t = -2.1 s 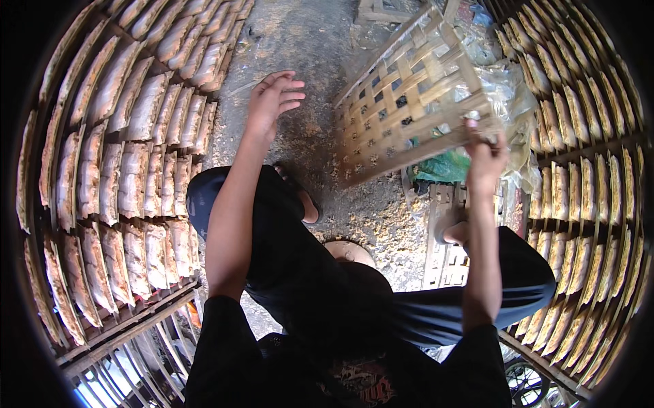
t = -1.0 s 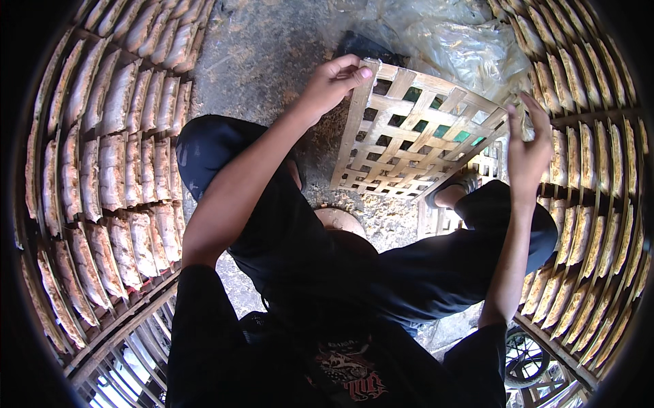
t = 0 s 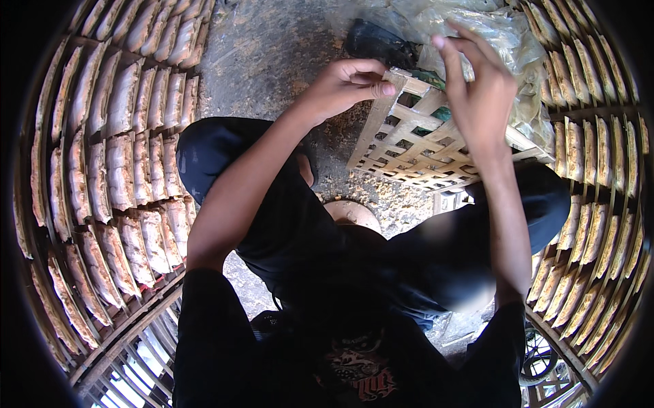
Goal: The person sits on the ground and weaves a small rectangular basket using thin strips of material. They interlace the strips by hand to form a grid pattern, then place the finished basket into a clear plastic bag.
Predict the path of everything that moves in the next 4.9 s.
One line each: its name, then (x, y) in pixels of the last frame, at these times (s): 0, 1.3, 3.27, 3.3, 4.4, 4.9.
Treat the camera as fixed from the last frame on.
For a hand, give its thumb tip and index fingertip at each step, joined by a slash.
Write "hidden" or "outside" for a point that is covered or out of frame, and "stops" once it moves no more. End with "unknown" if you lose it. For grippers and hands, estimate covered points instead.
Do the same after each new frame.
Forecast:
woven bamboo lattice tray: (427, 141) (438, 127) (434, 133) (434, 133) (434, 122) (425, 123)
left hand: (392, 90)/(393, 81) (383, 75)/(382, 70) (377, 62)/(381, 77) (377, 62)/(381, 77) (379, 52)/(381, 67) (377, 54)/(378, 68)
right hand: (438, 48)/(439, 38) (402, 138)/(403, 137) (384, 131)/(394, 111) (383, 130)/(394, 108) (391, 115)/(385, 100) (350, 166)/(350, 158)

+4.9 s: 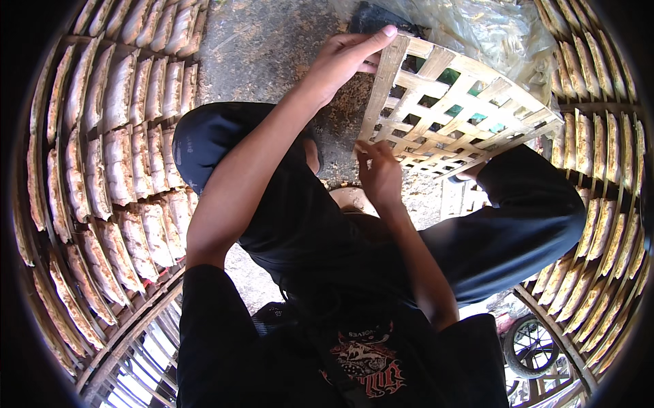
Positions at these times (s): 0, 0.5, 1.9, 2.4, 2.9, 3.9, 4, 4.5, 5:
left hand: (392, 35)/(391, 50) (395, 35)/(393, 50) (392, 34)/(392, 47) (389, 33)/(389, 43) (384, 26)/(386, 38) (376, 26)/(380, 37) (373, 24)/(378, 37) (370, 21)/(375, 34) (377, 28)/(379, 43)
right hand: (359, 152)/(359, 144) (365, 142)/(369, 143) (395, 86)/(391, 88) (386, 99)/(382, 102) (441, 172)/(434, 168) (457, 151)/(460, 157) (450, 151)/(460, 155) (451, 154)/(451, 156) (456, 157)/(453, 159)

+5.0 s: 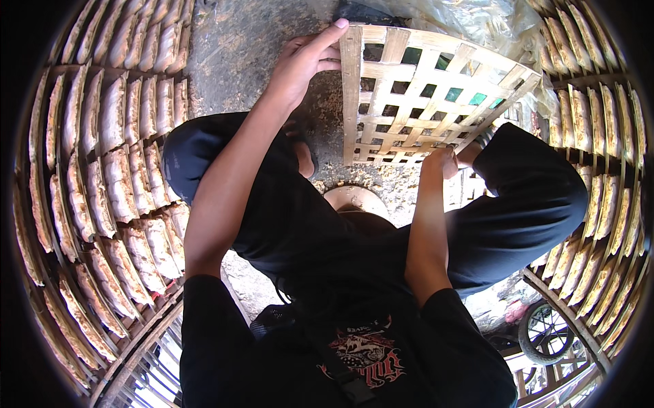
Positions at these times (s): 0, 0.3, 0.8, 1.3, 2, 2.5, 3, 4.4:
left hand: (344, 25)/(352, 39) (344, 27)/(353, 39) (350, 23)/(361, 38) (366, 26)/(379, 44) (361, 26)/(377, 44) (354, 25)/(372, 44) (368, 25)/(381, 42) (373, 25)/(386, 42)
right hand: (451, 146)/(448, 148) (417, 158)/(412, 165) (367, 133)/(382, 127) (369, 122)/(402, 120) (371, 113)/(389, 118) (377, 120)/(389, 120) (387, 121)/(393, 118) (369, 142)/(376, 141)

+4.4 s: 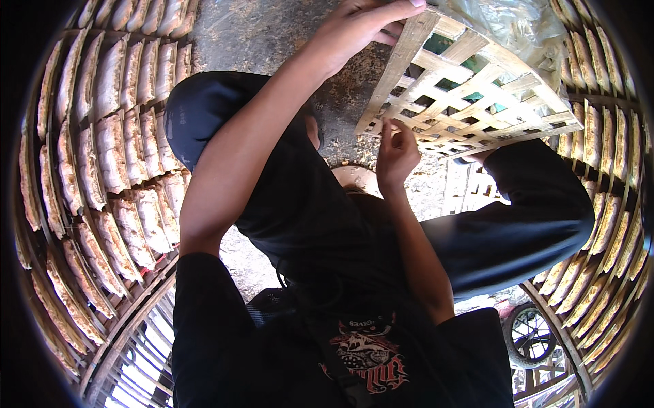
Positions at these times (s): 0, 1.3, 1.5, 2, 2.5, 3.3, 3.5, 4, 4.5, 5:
right hand: (384, 123)/(391, 123) (392, 96)/(379, 104) (378, 110)/(391, 110) (364, 122)/(391, 94) (359, 124)/(387, 96) (381, 107)/(379, 106) (382, 100)/(377, 100) (381, 102)/(379, 101) (351, 135)/(356, 132) (384, 107)/(395, 110)

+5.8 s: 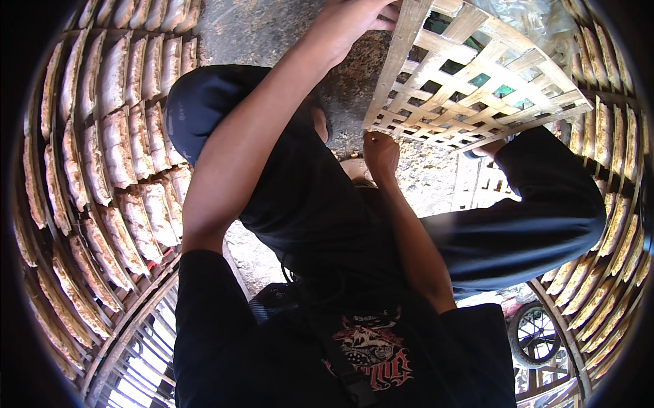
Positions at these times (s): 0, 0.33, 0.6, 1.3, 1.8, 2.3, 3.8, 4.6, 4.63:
right hand: (365, 130)/(370, 133) (385, 108)/(378, 111) (392, 101)/(385, 113) (389, 98)/(386, 104) (392, 103)/(387, 105) (388, 97)/(383, 99) (386, 110)/(394, 120) (369, 137)/(374, 137) (369, 134)/(374, 133)

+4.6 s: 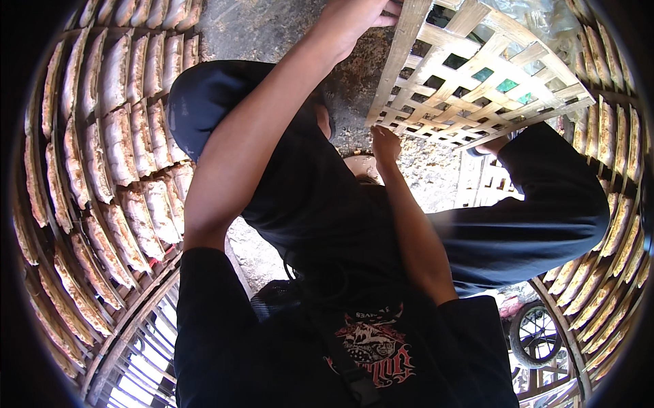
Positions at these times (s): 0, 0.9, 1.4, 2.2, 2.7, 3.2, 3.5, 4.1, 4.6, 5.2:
right hand: (371, 129)/(376, 128) (374, 111)/(376, 110) (374, 114)/(375, 113) (373, 111)/(378, 110) (376, 112)/(378, 111) (377, 112)/(377, 111) (379, 111)/(378, 110) (369, 119)/(378, 123) (363, 113)/(380, 107) (382, 103)/(379, 107)

